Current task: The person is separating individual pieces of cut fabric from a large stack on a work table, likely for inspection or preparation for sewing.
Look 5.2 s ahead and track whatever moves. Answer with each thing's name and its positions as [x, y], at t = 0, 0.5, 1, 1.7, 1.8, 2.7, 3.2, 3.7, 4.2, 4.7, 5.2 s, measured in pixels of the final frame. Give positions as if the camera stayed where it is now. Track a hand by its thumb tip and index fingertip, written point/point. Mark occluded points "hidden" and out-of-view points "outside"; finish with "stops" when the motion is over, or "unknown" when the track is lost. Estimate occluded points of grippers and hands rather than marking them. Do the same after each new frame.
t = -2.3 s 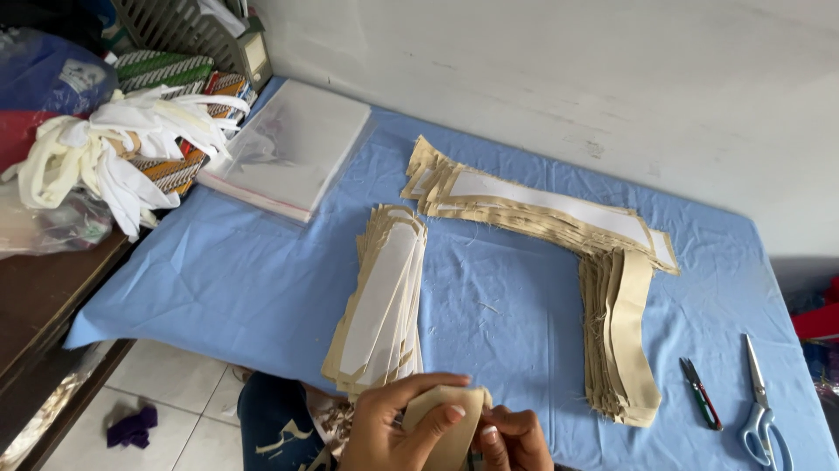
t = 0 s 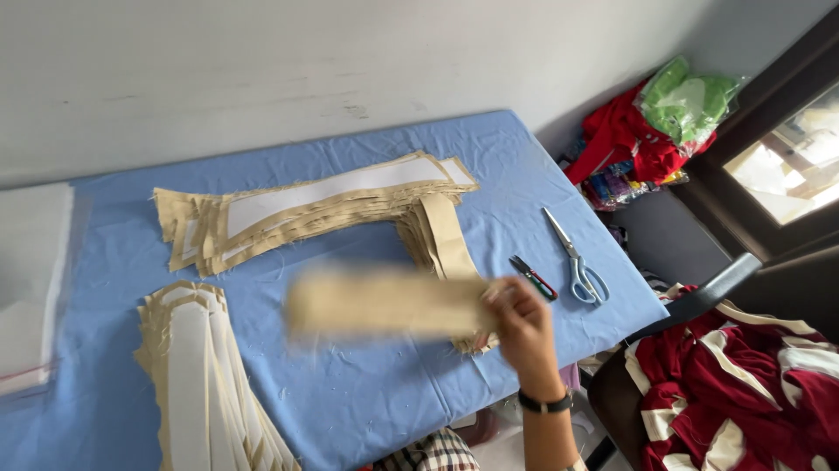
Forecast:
beige fabric cuff piece: [391, 304] [464, 257] [469, 271] [452, 283] stops
beige fabric cuff piece: [189, 390] [189, 390] [189, 390] [196, 399] [184, 406] [258, 444] [256, 458] [262, 454] [263, 453] [261, 458] [251, 465]
right hand: [493, 298]/[489, 299] [509, 297]/[528, 298] [497, 309]/[513, 293] [489, 300]/[497, 294] [477, 304]/[483, 298] [340, 439]/[323, 458] [346, 464]/[374, 467] [360, 451]/outside [358, 468]/outside [366, 451]/outside outside

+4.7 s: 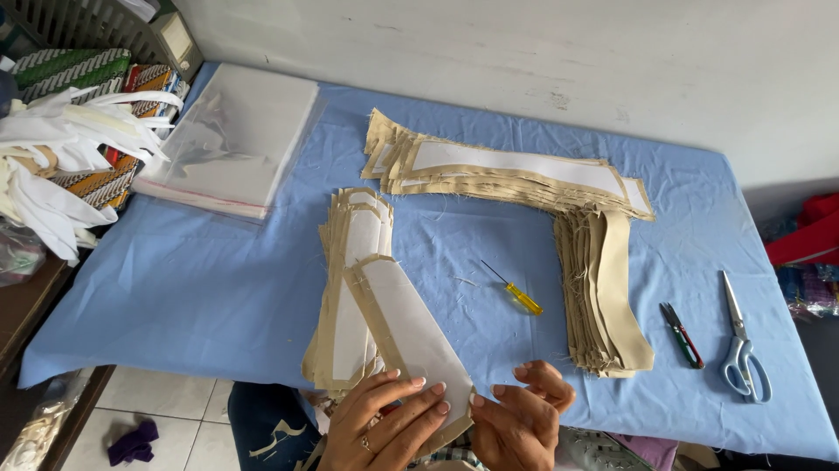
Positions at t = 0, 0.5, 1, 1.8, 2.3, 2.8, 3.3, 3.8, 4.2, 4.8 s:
beige fabric cuff piece: [409, 345] [404, 346] [410, 358] [446, 437] [423, 415] [427, 404] [426, 409] [433, 415] [446, 424] [417, 395]
left hand: [434, 416]/[444, 406] [466, 408]/[464, 398] [459, 390]/[456, 401] [434, 443]/[413, 449] [394, 367]/[405, 409] [400, 360]/[374, 412] [390, 367]/[374, 421] [414, 386]/[404, 432] [429, 399]/[442, 416] [412, 369]/[420, 376]
right hand: [486, 390]/[472, 405] [476, 395]/[465, 406] [471, 413]/[474, 387] [445, 401]/[446, 423] [434, 377]/[448, 401] [438, 346]/[460, 377] [439, 356]/[450, 387] [424, 349]/[426, 373] [406, 385]/[417, 397] [440, 385]/[438, 377]

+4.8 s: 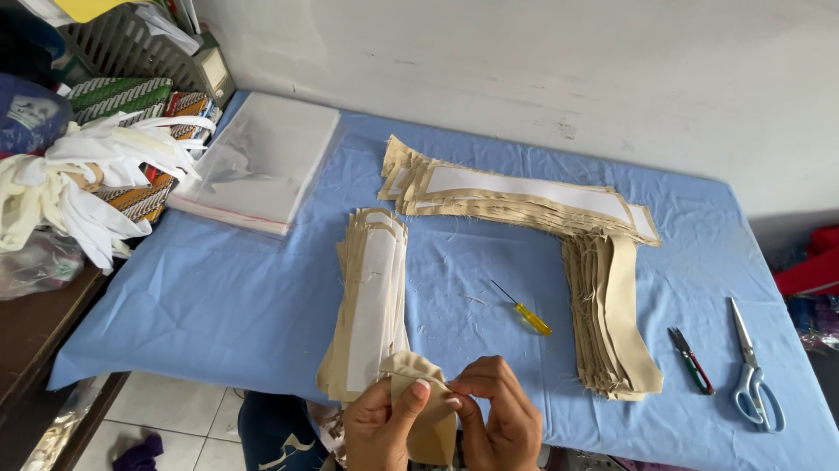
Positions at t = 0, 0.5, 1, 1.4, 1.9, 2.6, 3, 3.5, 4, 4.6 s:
beige fabric cuff piece: [429, 408] [409, 407] [422, 423] [415, 398] [399, 364] [417, 360] [432, 359] [445, 369] [451, 378] [456, 379]
yellow-handled screwdriver: [522, 309] [522, 309] [522, 309] [516, 304] [510, 361] [435, 419] [440, 399] hidden hidden hidden
left hand: [425, 381]/[432, 390] [429, 387]/[416, 409] [423, 388]/[427, 384] [372, 365]/[377, 367] [337, 336]/[356, 348] [359, 351]/[374, 361] [393, 360]/[405, 368] [418, 375]/[425, 397] [422, 386]/[423, 358] [415, 385]/[432, 378]
right hand: [454, 394]/[452, 388] [448, 392]/[446, 406] [428, 394]/[429, 381] [501, 314]/[515, 294] [524, 331]/[516, 331] [437, 434]/[432, 414] [440, 412]/[464, 397] [445, 419]/[474, 415] [436, 430]/[474, 425] [455, 430]/[485, 419]

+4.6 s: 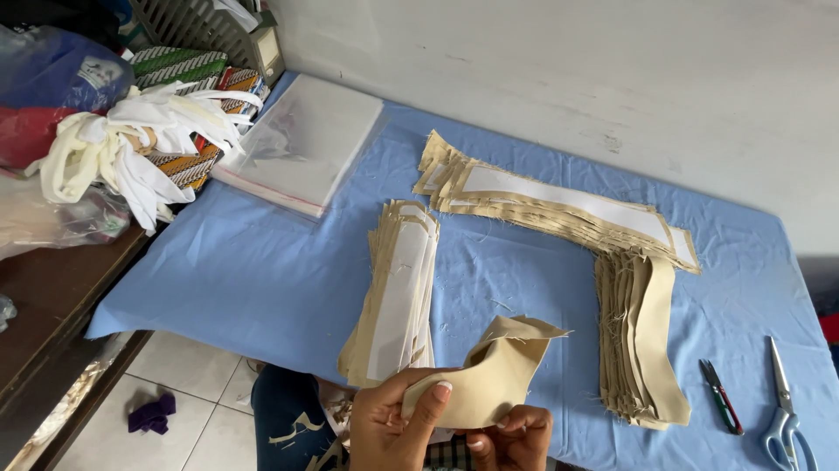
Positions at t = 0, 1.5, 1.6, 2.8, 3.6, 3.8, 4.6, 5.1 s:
beige fabric cuff piece: [488, 385] [499, 392] [495, 391] [482, 396] [401, 349] [403, 365] [457, 392] [478, 451]
yellow-handled screwdriver: hidden hidden hidden hidden [511, 388] [547, 334] [560, 322] [560, 322]
left hand: [447, 385]/[461, 380] [465, 395]/[458, 411] [460, 393]/[453, 405] [461, 385]/[457, 396] [353, 344]/[369, 351] [348, 380]/[354, 375] [421, 467]/[397, 385] [472, 437]/[483, 403]
right hand: [476, 435]/[505, 428] [475, 437]/[506, 435] [474, 436]/[506, 432] [460, 438]/[500, 432] [513, 384]/[518, 389] [551, 343]/[552, 334] [501, 375]/[538, 356] [486, 420]/[488, 411]

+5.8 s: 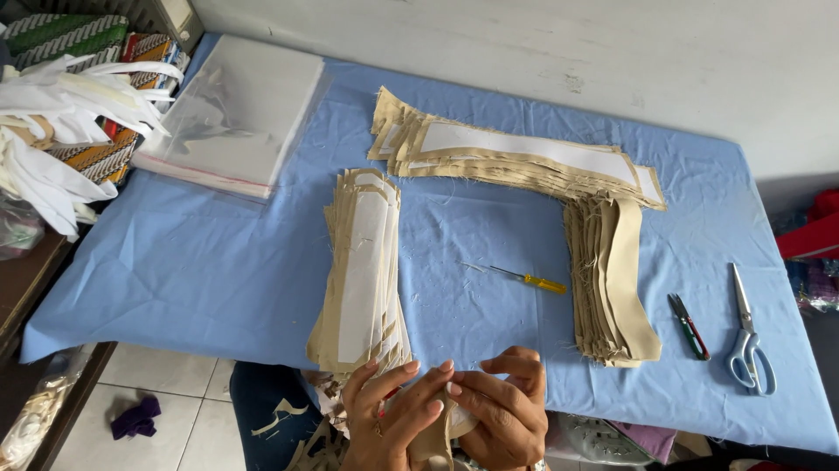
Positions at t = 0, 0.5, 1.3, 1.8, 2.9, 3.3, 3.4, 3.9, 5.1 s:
beige fabric cuff piece: [438, 434] [427, 443] [427, 405] [422, 409] [435, 386] [437, 385] [438, 381] [426, 383] [431, 373]
yellow-handled screwdriver: [532, 280] [532, 280] [532, 280] [532, 280] [532, 280] [532, 280] [532, 280] [532, 280] [458, 390]
left hand: [419, 462]/[442, 404] [415, 409]/[429, 406] [415, 348]/[415, 359] [409, 341]/[409, 356] [432, 377]/[411, 375] [408, 373]/[418, 383] [431, 385]/[422, 380] [415, 370]/[422, 357] [415, 363]/[423, 352]
right hand: [452, 399]/[451, 388] [436, 421]/[433, 411] [447, 373]/[430, 383] [437, 376]/[424, 405] [468, 342]/[441, 354] [470, 344]/[455, 367] [472, 345]/[454, 360] [453, 362]/[455, 397] [457, 392]/[468, 387]

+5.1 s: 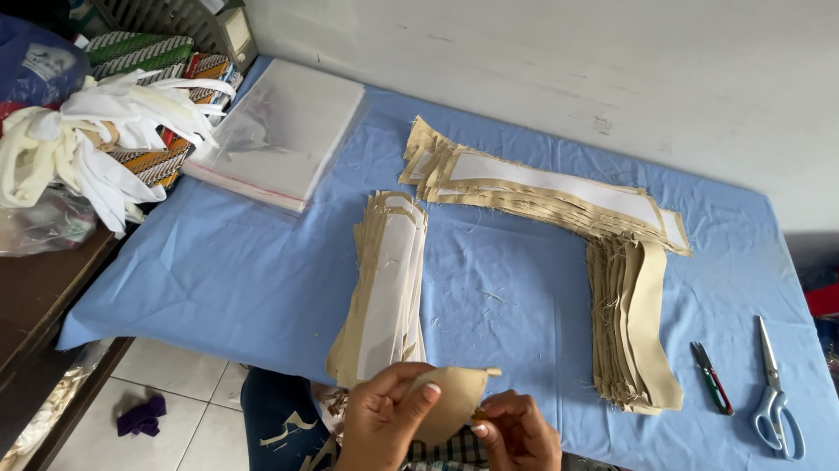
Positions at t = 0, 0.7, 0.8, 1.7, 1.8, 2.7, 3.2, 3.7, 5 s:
beige fabric cuff piece: [450, 399] [448, 416] [447, 420] [444, 430] [444, 432] [436, 423] [438, 428] [443, 433] [379, 396]
yellow-handled screwdriver: [476, 419] [482, 427] [481, 426] hidden hidden hidden [480, 433] [483, 442] [528, 358]
left hand: [435, 387]/[443, 377] [448, 404]/[448, 392] [451, 405]/[446, 405] [464, 414]/[447, 427] [465, 416]/[444, 431] [451, 417]/[452, 389] [459, 417]/[452, 400] [473, 422]/[431, 445] [364, 378]/[391, 361]
right hand: [474, 421]/[485, 417] [489, 437]/[488, 425] [490, 437]/[490, 428] [480, 444]/[496, 450] [479, 444]/[496, 451] [473, 448]/[483, 448] [488, 446]/[496, 438] [482, 446]/[495, 449] [521, 356]/[521, 355]

